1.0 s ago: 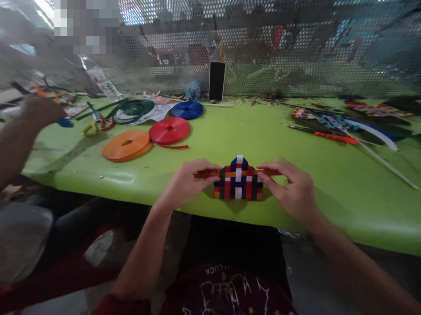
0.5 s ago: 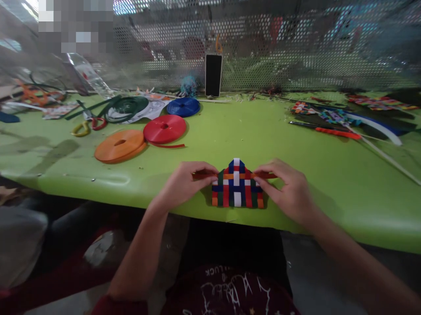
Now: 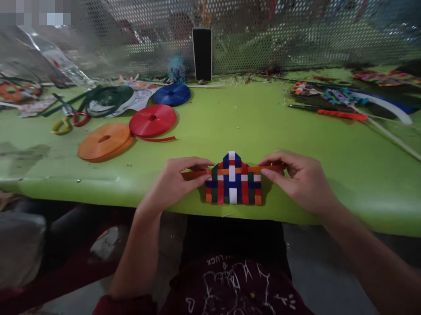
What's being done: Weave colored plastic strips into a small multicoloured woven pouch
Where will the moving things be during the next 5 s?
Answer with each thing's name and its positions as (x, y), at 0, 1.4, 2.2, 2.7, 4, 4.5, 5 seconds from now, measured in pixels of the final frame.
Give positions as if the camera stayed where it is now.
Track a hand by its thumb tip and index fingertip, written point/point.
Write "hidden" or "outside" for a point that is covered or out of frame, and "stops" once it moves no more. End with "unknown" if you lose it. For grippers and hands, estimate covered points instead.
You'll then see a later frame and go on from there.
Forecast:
orange plastic strip: (250, 171) (253, 165) (254, 165) (262, 163) (256, 172) stops
right hand: (262, 169)/(261, 169) (260, 167)/(259, 164) (262, 166)/(263, 164) (268, 162)/(269, 161) (250, 178)/(237, 171) (253, 175)/(245, 170) (254, 175)/(246, 172)

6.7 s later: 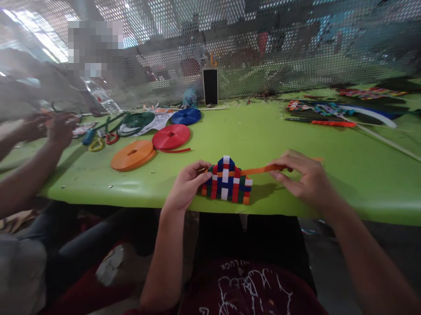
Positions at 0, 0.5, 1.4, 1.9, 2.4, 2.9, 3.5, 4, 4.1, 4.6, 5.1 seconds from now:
multicoloured woven pouch: (226, 183) (230, 187) (236, 188) (234, 190) (233, 191) (227, 183) (225, 186) (227, 194) (228, 197) (231, 198) (232, 201)
orange plastic strip: (271, 168) (286, 157) (222, 159) (221, 157) (217, 160) (263, 153) (259, 170) (256, 167) (254, 172) (267, 182) (259, 185)
left hand: (214, 173)/(213, 169) (222, 170)/(221, 171) (226, 176)/(223, 177) (224, 174)/(224, 175) (226, 174)/(225, 174) (218, 165)/(218, 167) (225, 176)/(220, 171) (230, 185)/(232, 171) (233, 183)/(231, 175) (238, 187)/(238, 180) (237, 190)/(238, 177)
right hand: (272, 171)/(267, 169) (225, 175)/(229, 161) (227, 175)/(232, 179) (228, 177)/(233, 181) (229, 179)/(221, 166) (249, 175)/(243, 172) (262, 170)/(260, 174) (252, 182)/(250, 184) (252, 181)/(252, 183) (251, 185)/(253, 188) (248, 187)/(249, 187)

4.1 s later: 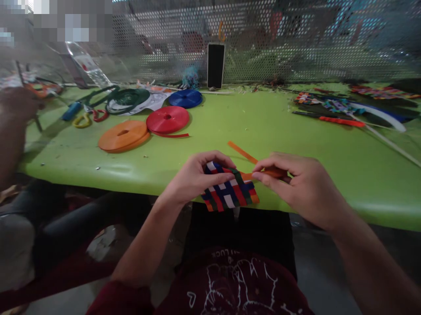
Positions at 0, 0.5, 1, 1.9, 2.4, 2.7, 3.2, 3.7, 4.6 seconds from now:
orange plastic strip: (258, 165) (271, 178) (262, 180) (263, 183) (263, 181) (255, 177) (260, 156) (258, 157) (254, 168)
left hand: (234, 176)/(232, 167) (239, 180)/(239, 172) (237, 183)/(240, 170) (236, 181)/(240, 168) (239, 171)/(245, 164) (237, 168)/(248, 161) (238, 174)/(239, 157) (232, 173)/(232, 157) (230, 176)/(228, 160)
right hand: (255, 175)/(254, 177) (254, 179)/(256, 183) (250, 181)/(251, 181) (245, 182)/(246, 182) (246, 179)/(245, 175) (245, 176)/(242, 169) (258, 180)/(254, 164) (256, 180)/(253, 171) (259, 183)/(260, 180)

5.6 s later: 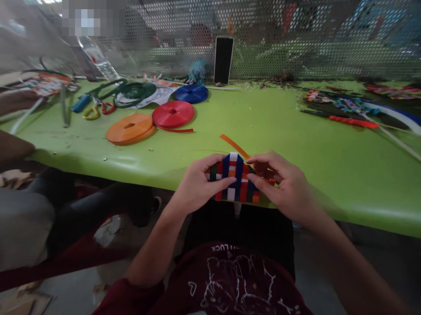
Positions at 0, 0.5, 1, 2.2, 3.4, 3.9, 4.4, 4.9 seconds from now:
multicoloured woven pouch: (234, 180) (233, 179) (236, 180) (227, 177) (241, 178) (239, 175) (240, 175) (240, 169)
orange plastic strip: (245, 156) (265, 150) (282, 164) (276, 166) (269, 149) (270, 152) (267, 150) (266, 169)
left hand: (238, 179)/(235, 164) (234, 171)/(231, 161) (237, 177)/(228, 162) (228, 168)/(222, 160) (231, 170)/(238, 159) (228, 165)/(232, 157) (230, 171)/(239, 154) (229, 159)/(227, 148)
right hand: (248, 174)/(246, 166) (260, 179)/(256, 163) (272, 186)/(269, 183) (259, 187)/(255, 188) (263, 174)/(263, 162) (265, 173)/(265, 166) (261, 172)/(259, 163) (265, 170)/(257, 152)

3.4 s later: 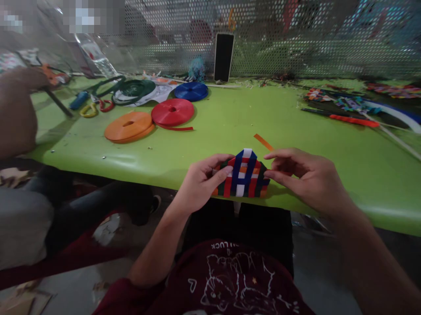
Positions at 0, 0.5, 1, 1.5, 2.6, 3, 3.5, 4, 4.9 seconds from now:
multicoloured woven pouch: (242, 177) (240, 174) (241, 174) (241, 168) (239, 161) (242, 162) (244, 162) (245, 163) (242, 159)
orange plastic strip: (270, 148) (271, 150) (268, 149) (267, 168) (259, 123) (258, 120) (258, 121) (249, 127) (274, 161)
left hand: (232, 168)/(238, 158) (228, 163)/(232, 155) (231, 170)/(239, 152) (230, 158)/(228, 147) (229, 152)/(230, 143) (228, 159)/(225, 140) (225, 154)/(222, 151) (227, 152)/(222, 150) (223, 149)/(220, 146)
right hand: (264, 173)/(264, 160) (266, 172)/(266, 165) (262, 170)/(260, 162) (266, 169)/(258, 151) (232, 152)/(228, 143) (233, 153)/(230, 143) (234, 152)/(236, 152) (231, 157)/(236, 152) (235, 147)/(234, 145)

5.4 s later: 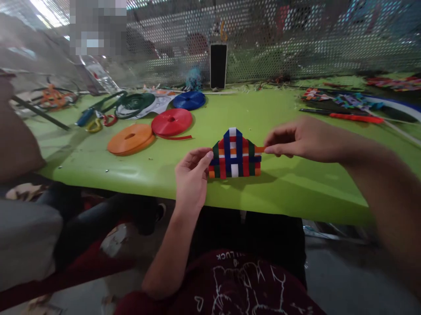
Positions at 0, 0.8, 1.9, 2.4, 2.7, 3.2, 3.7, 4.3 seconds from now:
orange plastic strip: (259, 150) (254, 148) (224, 148) (226, 154) (223, 156) (223, 156) (224, 155) (226, 151)
left hand: (213, 152)/(209, 150) (214, 154)/(208, 152) (209, 150)/(205, 149) (203, 148)/(204, 153) (215, 154)/(210, 153) (214, 153)/(208, 153) (210, 150)/(204, 155) (203, 147)/(200, 152)
right hand: (264, 150)/(264, 153) (257, 149)/(258, 154) (244, 153)/(251, 155) (251, 160)/(250, 163) (247, 156)/(260, 161) (256, 159)/(256, 161) (253, 157)/(261, 162) (254, 152)/(262, 157)

